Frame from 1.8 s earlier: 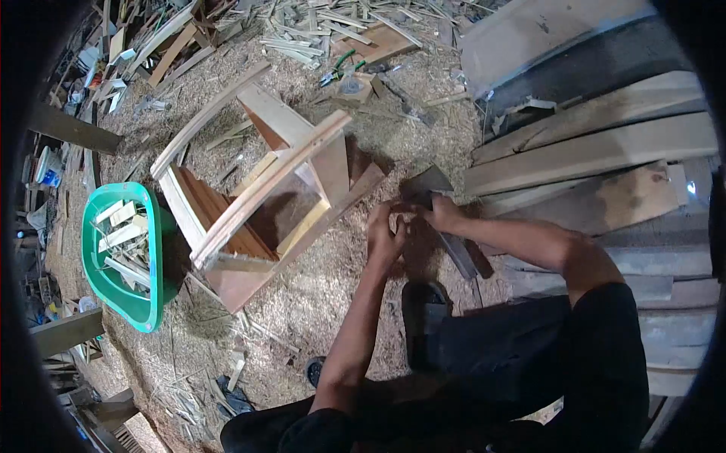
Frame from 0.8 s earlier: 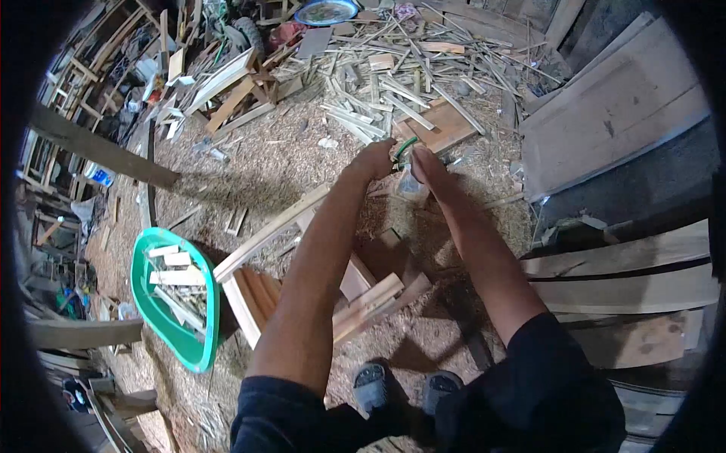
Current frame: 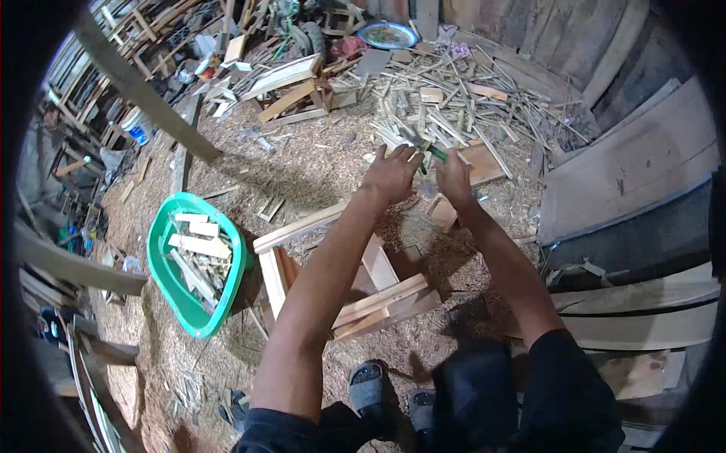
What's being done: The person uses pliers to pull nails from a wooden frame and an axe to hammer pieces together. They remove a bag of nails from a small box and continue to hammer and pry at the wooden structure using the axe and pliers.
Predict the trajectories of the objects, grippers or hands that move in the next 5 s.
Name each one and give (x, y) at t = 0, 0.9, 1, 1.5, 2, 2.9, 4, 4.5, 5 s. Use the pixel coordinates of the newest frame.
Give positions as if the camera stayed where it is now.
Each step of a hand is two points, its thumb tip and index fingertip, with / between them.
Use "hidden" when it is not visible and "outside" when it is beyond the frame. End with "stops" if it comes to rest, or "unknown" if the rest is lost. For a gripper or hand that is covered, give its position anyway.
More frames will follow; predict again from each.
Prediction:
green and yellow pliers: (425, 149) (327, 306) (328, 318) (321, 339) (286, 348) (267, 364) (271, 351) (438, 300) (453, 292)
wooden frame structure: (338, 272) (338, 272) (338, 272) (344, 270) (298, 283) (298, 290) stops
left hand: (407, 179)/(421, 152) (280, 338)/(272, 323) (274, 341)/(251, 322) (316, 331)/(305, 316) (275, 342)/(266, 337) (239, 352)/(249, 349) (226, 363)/(221, 352) (388, 346)/(392, 338) (421, 243)/(419, 234)
right hand: (437, 161)/(445, 154) (311, 340)/(305, 338) (311, 357)/(302, 353) (315, 374)/(309, 370) (284, 379)/(279, 376) (261, 382)/(259, 384) (260, 369)/(262, 366) (428, 317)/(440, 311) (445, 260)/(452, 250)

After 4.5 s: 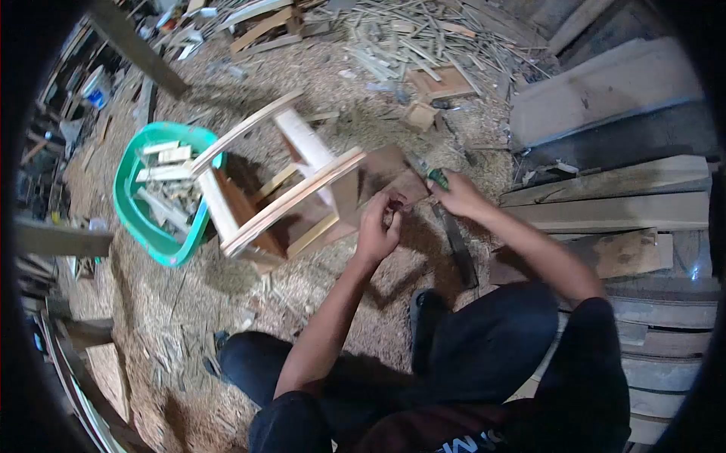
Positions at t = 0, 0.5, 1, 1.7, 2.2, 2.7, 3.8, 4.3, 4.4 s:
green and yellow pliers: (432, 174) (441, 179) (447, 182) stops
small wooden box: (421, 116) (421, 116) (421, 116) (421, 116) (417, 120) (421, 107) (220, 320) (224, 305) (222, 307)
clear plastic bag of nails: (388, 91) (388, 91) (392, 91) (410, 96) (410, 108) (412, 96) (202, 311) (212, 300) (208, 301)
left hand: (394, 211)/(399, 201) (405, 134)/(403, 127) (395, 124)/(393, 122) (399, 126)/(396, 125) (415, 134)/(402, 120) (417, 117)/(404, 110) (210, 333)/(208, 327) (219, 316)/(219, 316) (221, 319)/(220, 319)
right hand: (428, 185)/(437, 183) (428, 154)/(433, 144) (407, 88)/(407, 81) (414, 98)/(416, 95) (428, 111)/(428, 108) (436, 109)/(443, 106) (231, 318)/(235, 303) (232, 299)/(235, 290) (228, 301)/(230, 291)

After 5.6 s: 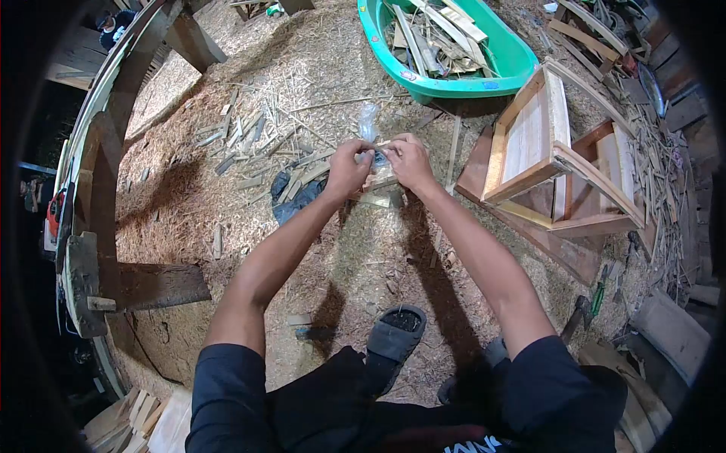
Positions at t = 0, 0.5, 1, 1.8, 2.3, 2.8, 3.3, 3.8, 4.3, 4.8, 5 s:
axe with dark handle: (576, 317) (576, 317) (576, 317) (575, 328) (670, 241) (603, 170) (605, 178) (596, 183) (591, 181) stops
wooden frame structure: (559, 156) (559, 156) (559, 156) (559, 156) (559, 156) (559, 156) (574, 166) (578, 171) (582, 173) (588, 177) (588, 177)
left hand: (372, 155)/(371, 148) (471, 74)/(465, 69) (650, 243)/(648, 242) (602, 305)/(601, 301) (646, 147)/(640, 144) (550, 101)/(554, 111) (584, 132)/(577, 140) (585, 128)/(579, 137) (558, 85)/(557, 88) (565, 130)/(560, 124) (561, 143)/(557, 142)
right hand: (386, 151)/(387, 148) (490, 64)/(487, 68) (667, 243)/(662, 242) (592, 306)/(581, 314) (686, 208)/(668, 225) (587, 164)/(601, 154) (592, 171)/(602, 162) (579, 163)/(587, 157) (568, 168)/(582, 161) stops

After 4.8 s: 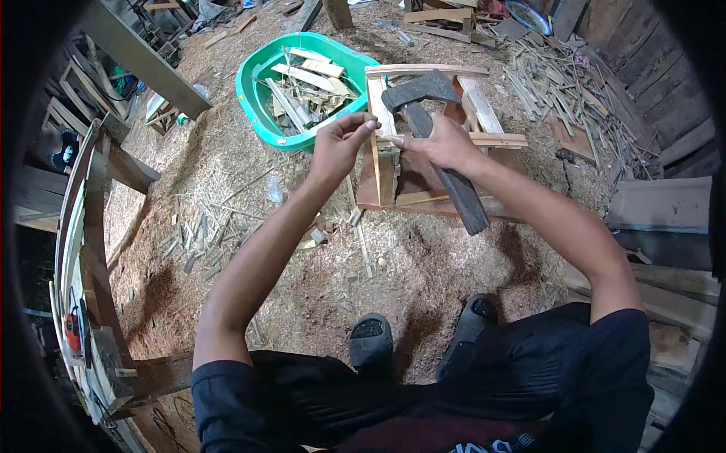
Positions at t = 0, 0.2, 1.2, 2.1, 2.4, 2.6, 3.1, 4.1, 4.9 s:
axe with dark handle: (433, 139) (433, 140) (432, 143) (406, 110) (396, 114) (395, 104) (396, 116) (424, 107) (425, 108)
left hand: (371, 122)/(374, 118) (376, 133)/(379, 133) (380, 138)/(380, 134) (383, 142)/(383, 139) (382, 142)/(381, 143) (382, 141)/(381, 141) (382, 141)/(382, 140) (394, 156)/(378, 140) (401, 155)/(378, 133)
right hand: (397, 142)/(417, 135) (399, 142)/(418, 130) (397, 142)/(419, 135) (421, 139)/(427, 115) (419, 141)/(424, 114) (416, 136)/(423, 110) (425, 141)/(425, 116) (428, 137)/(435, 115) (414, 131)/(419, 108)

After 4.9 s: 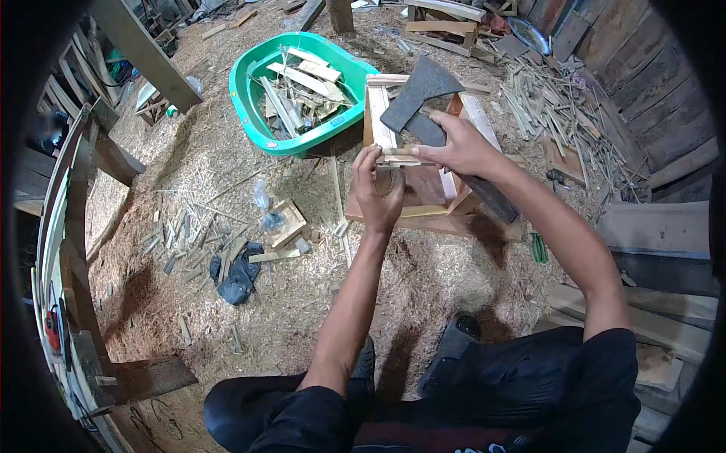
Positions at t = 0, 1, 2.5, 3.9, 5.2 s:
axe with dark handle: (437, 130) (410, 125) (410, 134) (412, 125) (452, 135)
right hand: (415, 149)/(421, 124) (409, 155)/(418, 131) (410, 151)/(421, 134) (413, 150)/(425, 137) (432, 143)/(438, 111)

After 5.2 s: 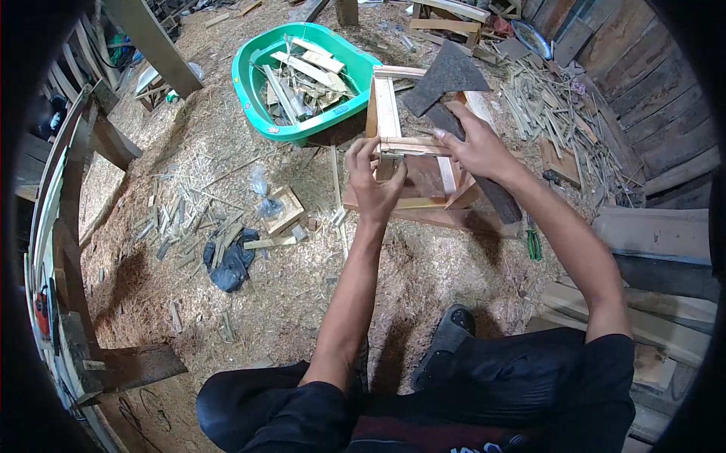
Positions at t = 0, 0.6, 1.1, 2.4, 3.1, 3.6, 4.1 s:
axe with dark handle: (456, 125) (458, 124) (451, 123) (429, 118) (436, 128) (447, 134) (447, 138)
left hand: (401, 159)/(375, 134) (400, 161)/(382, 138) (399, 164)/(386, 139) (405, 159)/(374, 134) (405, 162)/(380, 134) (402, 160)/(380, 130) (407, 156)/(382, 116)
right hand: (437, 131)/(444, 101) (441, 134)/(444, 110) (432, 137)/(437, 108) (423, 140)/(426, 116) (423, 139)/(430, 116) (432, 144)/(435, 127) (434, 148)/(438, 130)

